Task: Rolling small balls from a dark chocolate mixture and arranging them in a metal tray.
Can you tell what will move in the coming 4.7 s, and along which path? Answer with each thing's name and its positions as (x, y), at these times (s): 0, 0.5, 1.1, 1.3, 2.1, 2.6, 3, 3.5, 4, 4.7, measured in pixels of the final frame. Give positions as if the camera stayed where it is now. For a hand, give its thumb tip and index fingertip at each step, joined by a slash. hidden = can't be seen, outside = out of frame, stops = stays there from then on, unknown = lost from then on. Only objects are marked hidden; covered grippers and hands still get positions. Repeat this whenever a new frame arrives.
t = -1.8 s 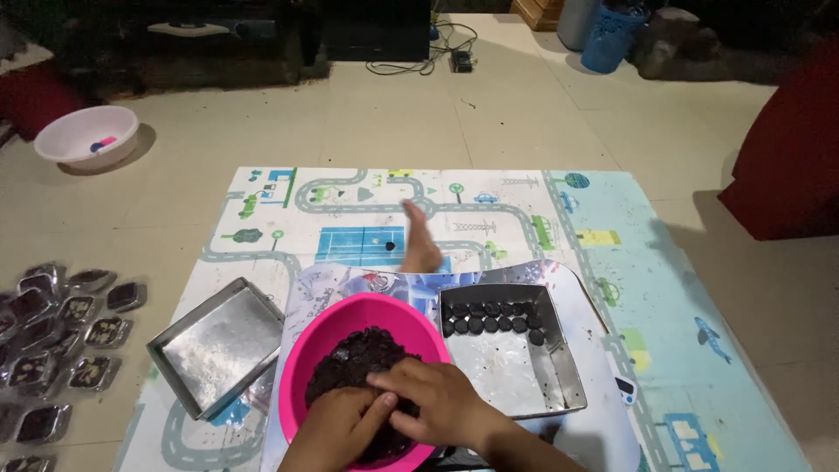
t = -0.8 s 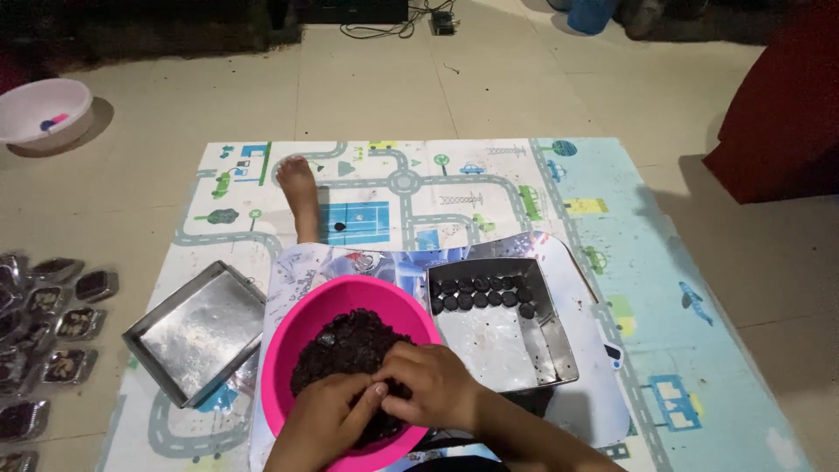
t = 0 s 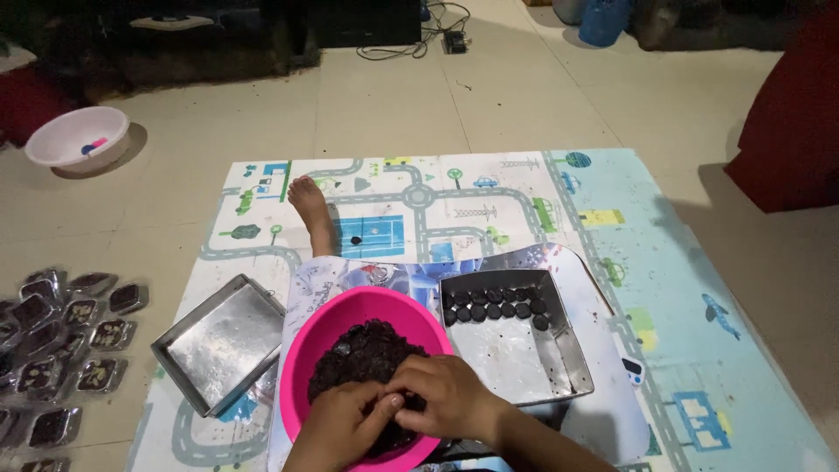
small piece of dark chocolate mixture: (408, 399) (405, 393) (408, 394) (405, 396) (407, 396) (409, 397) (403, 393) (399, 391) (390, 385) (387, 387)
left hand: (393, 405)/(390, 404) (387, 391)/(380, 415) (396, 398)/(386, 413) (390, 394)/(382, 412) (391, 396)/(388, 409) (395, 405)/(393, 399) (389, 394)/(380, 407) (387, 397)/(395, 380) (391, 405)/(382, 388) (399, 422)/(393, 380)
right hand: (400, 409)/(395, 393) (395, 413)/(382, 375) (398, 406)/(393, 389) (397, 413)/(391, 389) (397, 409)/(397, 392) (396, 413)/(403, 388) (397, 412)/(394, 371) (393, 411)/(404, 389) (398, 423)/(393, 377) (390, 404)/(405, 404)

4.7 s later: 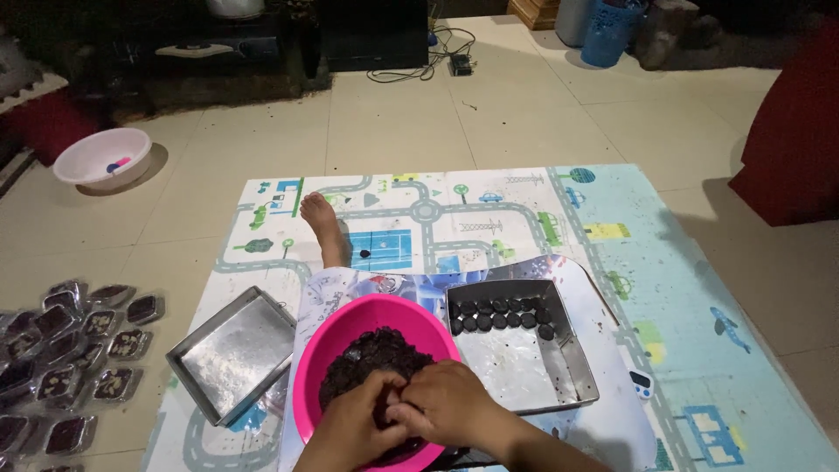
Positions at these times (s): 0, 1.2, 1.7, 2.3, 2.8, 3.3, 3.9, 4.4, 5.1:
left hand: (405, 431)/(399, 388) (392, 410)/(392, 380) (388, 405)/(390, 383) (401, 405)/(387, 383) (398, 404)/(390, 407) (397, 402)/(394, 403) (395, 394)/(388, 394) (399, 397)/(386, 407) (405, 404)/(385, 413)
right hand: (396, 411)/(410, 412) (398, 402)/(404, 396) (399, 405)/(392, 368) (405, 408)/(403, 384) (401, 409)/(401, 392) (403, 408)/(409, 401) (399, 410)/(394, 364) (399, 406)/(391, 374) (404, 408)/(406, 400)

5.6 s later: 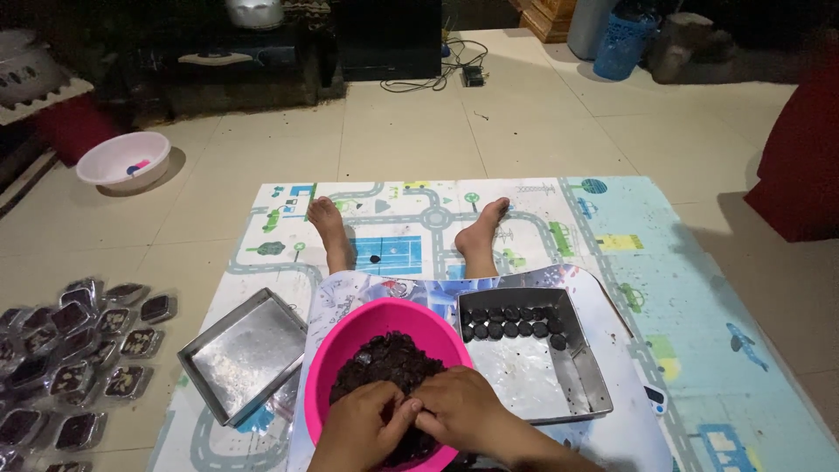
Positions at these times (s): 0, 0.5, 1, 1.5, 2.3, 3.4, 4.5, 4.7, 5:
right hand: (415, 412)/(424, 411) (418, 414)/(406, 386) (420, 415)/(407, 389) (417, 414)/(408, 391) (414, 410)/(400, 383) (416, 403)/(398, 380) (413, 412)/(411, 396) (414, 416)/(414, 401) (417, 417)/(425, 410)

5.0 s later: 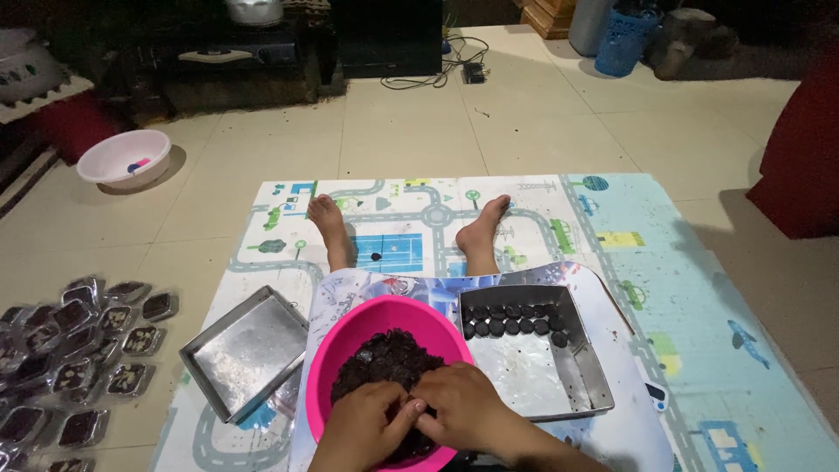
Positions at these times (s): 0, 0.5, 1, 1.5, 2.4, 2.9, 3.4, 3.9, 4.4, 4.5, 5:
right hand: (417, 414)/(424, 407) (418, 411)/(423, 407) (420, 412)/(403, 381) (418, 411)/(407, 393) (419, 409)/(419, 397) (415, 407)/(415, 396) (416, 407)/(420, 400) (416, 411)/(423, 404) stops

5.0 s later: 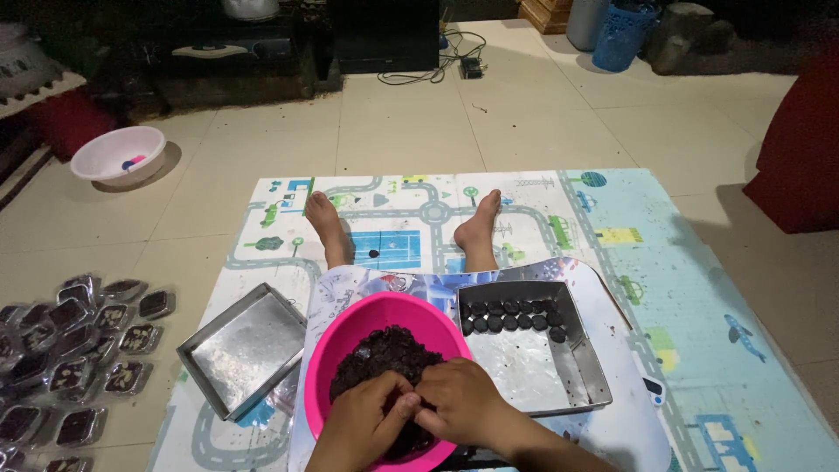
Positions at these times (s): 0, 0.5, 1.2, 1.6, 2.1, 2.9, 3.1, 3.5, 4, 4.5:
left hand: (411, 401)/(405, 400) (418, 407)/(407, 403) (406, 407)/(400, 403) (416, 404)/(396, 417) (415, 405)/(410, 397) (409, 404)/(408, 397) (408, 402)/(408, 394) (403, 391)/(405, 385) (397, 388)/(404, 383) (399, 394)/(403, 372)
right hand: (414, 408)/(424, 404) (411, 402)/(424, 401) (417, 395)/(414, 392) (419, 392)/(418, 390) (418, 393)/(422, 392) (424, 398)/(415, 389) stops

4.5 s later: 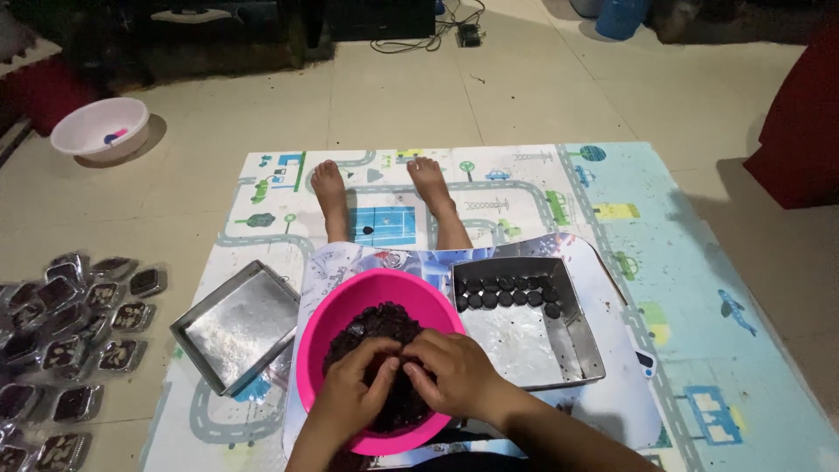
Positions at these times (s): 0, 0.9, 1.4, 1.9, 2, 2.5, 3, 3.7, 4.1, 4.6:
small piece of dark chocolate mixture: (401, 357) (396, 356) (401, 358) (400, 363) (399, 363) (404, 363) (408, 369) (409, 376) (406, 374) (400, 369)
left hand: (392, 369)/(395, 347) (394, 378)/(391, 346) (396, 368)/(395, 348) (395, 372)/(399, 359) (392, 370)/(398, 360) (394, 377)/(395, 361) (399, 382)/(405, 364) (402, 387)/(405, 370) (399, 383)/(403, 370) (395, 385)/(399, 365)
right hand: (410, 368)/(406, 357) (415, 363)/(407, 348) (410, 364)/(401, 348) (411, 363)/(401, 358) (411, 360)/(399, 361) (414, 376)/(408, 352) (407, 380)/(408, 367) (410, 383)/(417, 379) (407, 386)/(414, 379) (401, 383)/(400, 360)

